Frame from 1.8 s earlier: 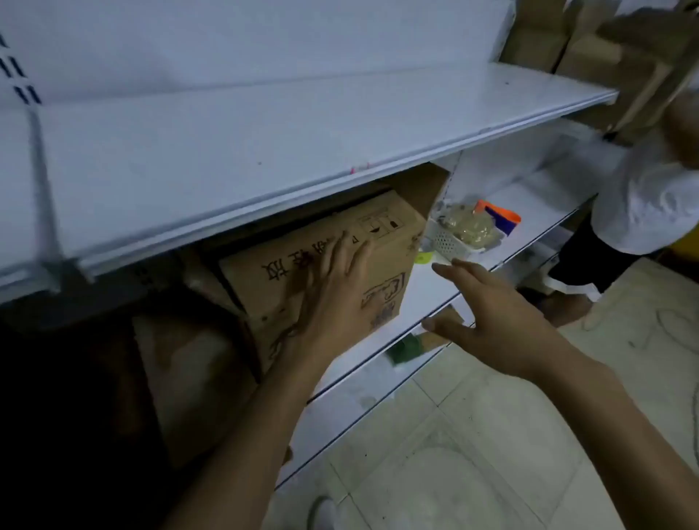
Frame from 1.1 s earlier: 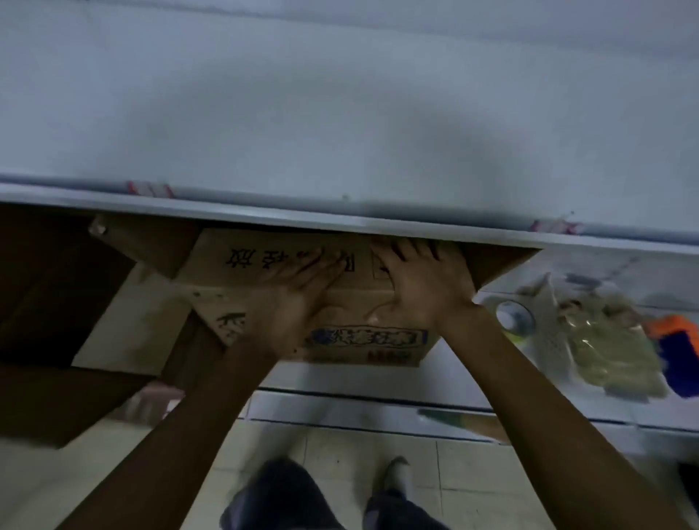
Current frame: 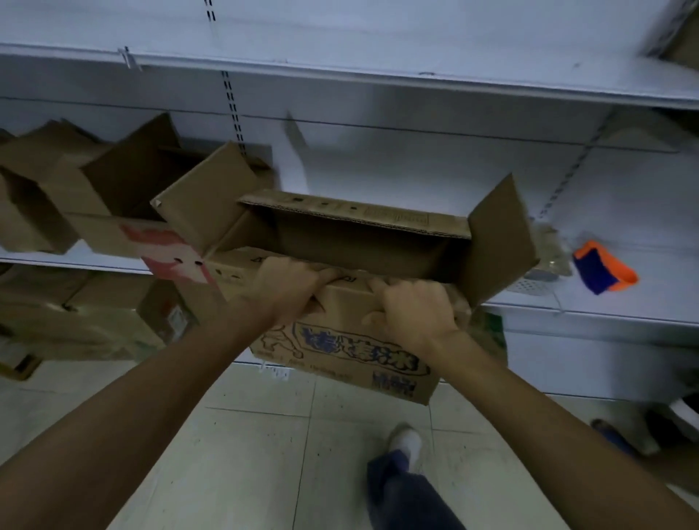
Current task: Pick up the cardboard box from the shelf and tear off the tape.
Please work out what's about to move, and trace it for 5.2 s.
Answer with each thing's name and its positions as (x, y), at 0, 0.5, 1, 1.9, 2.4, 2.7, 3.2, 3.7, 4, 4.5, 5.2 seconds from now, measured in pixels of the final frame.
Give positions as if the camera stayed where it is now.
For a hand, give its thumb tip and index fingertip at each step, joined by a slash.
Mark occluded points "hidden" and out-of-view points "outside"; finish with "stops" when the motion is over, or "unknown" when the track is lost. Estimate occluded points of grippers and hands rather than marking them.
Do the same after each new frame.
printed brown cardboard box: (349, 290) (366, 287) (388, 294) outside outside outside outside outside outside outside outside
left hand: (331, 304)/(347, 268) (348, 244)/(353, 148) (252, 404)/(295, 367) (242, 117)/(287, 142) (385, 21)/outside (358, 37)/outside outside outside outside outside outside
right hand: (360, 306)/(365, 275) (395, 247)/(419, 198) (460, 250)/(471, 187) outside outside outside outside outside outside outside outside

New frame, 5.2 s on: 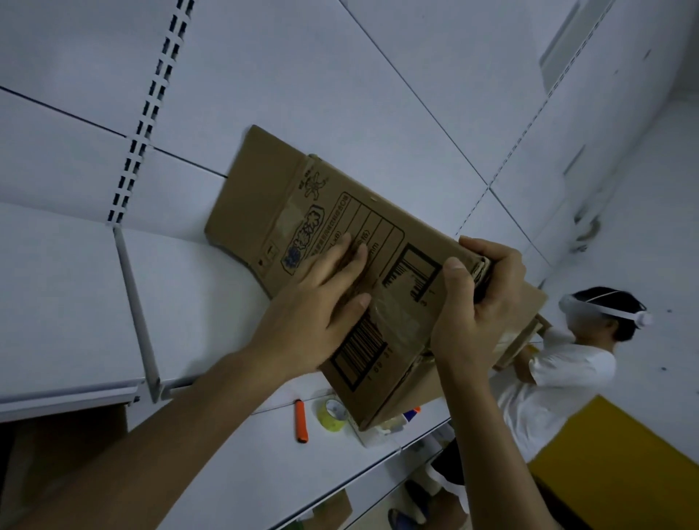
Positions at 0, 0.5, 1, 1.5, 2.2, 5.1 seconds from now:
printed brown cardboard box: (371, 279) (369, 284) (374, 288) (380, 289) (415, 311) (519, 313)
strip of clear packing tape: hidden hidden hidden hidden (496, 357) (450, 318)
left hand: (366, 296)/(365, 242) (358, 275)/(356, 259) (365, 281)/(360, 262) (371, 308)/(388, 274) (380, 325)/(397, 327) (529, 312)/(540, 293)
right hand: (458, 259)/(469, 243) (454, 262)/(461, 247) (456, 259)/(464, 247) (472, 262)/(463, 245) (469, 258)/(455, 246) (445, 284)/(453, 272)

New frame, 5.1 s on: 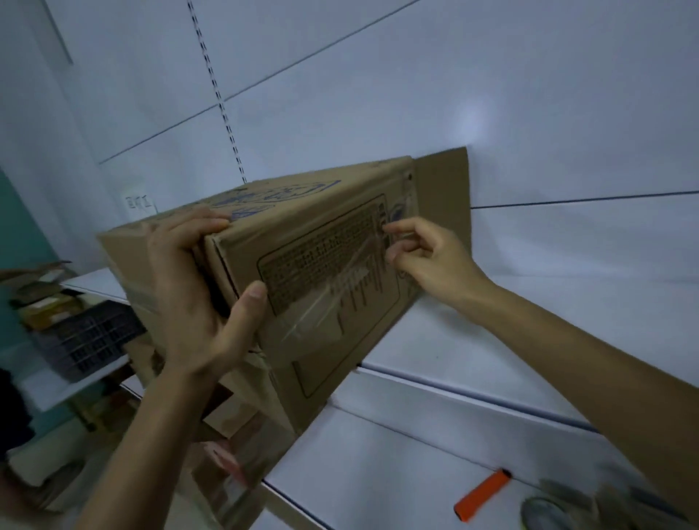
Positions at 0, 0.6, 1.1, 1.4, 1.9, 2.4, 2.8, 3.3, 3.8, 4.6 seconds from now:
printed brown cardboard box: (284, 279) (282, 273) (280, 274) (275, 274) (276, 273) (271, 274) (263, 280) (265, 277) (259, 282) (227, 276)
strip of clear packing tape: (322, 306) (321, 296) (321, 298) (320, 302) (313, 287) (306, 296) (295, 303) (299, 306) (300, 310) (256, 333)
left hand: (259, 270)/(230, 223) (269, 211)/(245, 209) (267, 210)/(245, 208) (266, 211)/(243, 208) (267, 209)/(244, 208) (263, 211)/(242, 208) (260, 210)/(240, 209) (259, 208)/(238, 209) (257, 210)/(236, 209) (193, 254)/(174, 249)
right hand: (390, 254)/(381, 230) (380, 224)/(380, 220) (377, 236)/(374, 233) (378, 236)/(375, 225) (385, 261)/(380, 247) (374, 267)/(363, 264) (323, 297)/(311, 275) (314, 304)/(316, 302) (318, 272)/(322, 274) (405, 215)/(457, 199)

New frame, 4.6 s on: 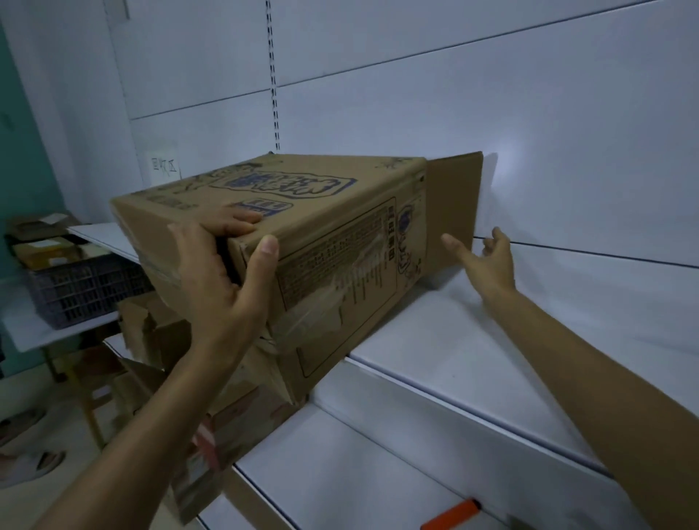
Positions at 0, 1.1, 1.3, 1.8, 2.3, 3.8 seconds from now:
printed brown cardboard box: (289, 257) (257, 265) (274, 271) (262, 259) (259, 258) (274, 259)
left hand: (263, 229)/(248, 220) (266, 205)/(230, 202) (298, 202)/(253, 200) (293, 205)/(248, 207) stops
right hand: (444, 233)/(493, 228) (403, 236)/(414, 241) (424, 254)/(447, 249) (289, 278)/(310, 245) (298, 300)/(315, 288) (299, 283)/(310, 270)

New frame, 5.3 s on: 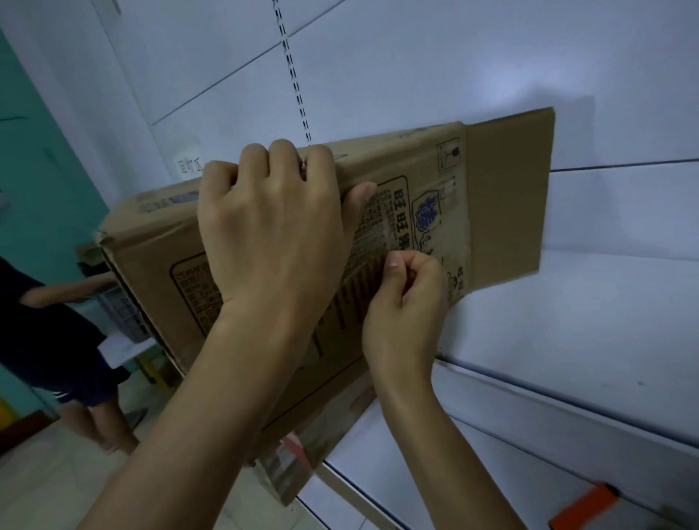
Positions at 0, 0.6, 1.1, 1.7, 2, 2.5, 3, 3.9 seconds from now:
printed brown cardboard box: (311, 273) (301, 272) (271, 272) (255, 283) (253, 279) (251, 284) (244, 278) (247, 278)
strip of clear packing tape: hidden (372, 245) (385, 242) (385, 244) (394, 239) (391, 251) (399, 244) (393, 243)
left hand: (362, 171)/(297, 181) (370, 172)/(309, 181) (377, 187)/(328, 190) (384, 188)/(334, 193) (387, 181)/(336, 190) (389, 190)/(338, 197) (362, 192)/(330, 199) (380, 191)/(325, 194)
right hand: (393, 252)/(384, 258) (382, 274)/(396, 245) (395, 245)/(394, 256) (385, 251)/(385, 264) (394, 261)/(399, 242) (399, 246)/(393, 256) (389, 242)/(402, 264) (393, 267)/(399, 240)

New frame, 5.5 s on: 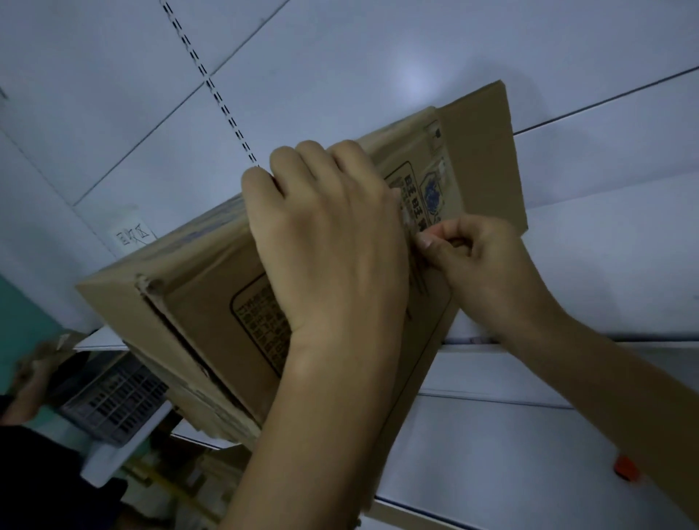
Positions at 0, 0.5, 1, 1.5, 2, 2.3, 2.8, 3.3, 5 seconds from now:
printed brown cardboard box: hidden hidden (311, 282) (350, 273) (354, 278) (335, 293) (226, 314) (216, 322) (213, 318)
strip of clear packing tape: (413, 238) (413, 244) (410, 263) (234, 348) (413, 256) (416, 264) (398, 321) (374, 398) (124, 418)
right hand: (416, 228)/(414, 241) (417, 239)/(412, 254) (424, 267)/(430, 279) (469, 231)/(455, 237) (481, 235)/(487, 237) (493, 259)/(479, 271) unknown

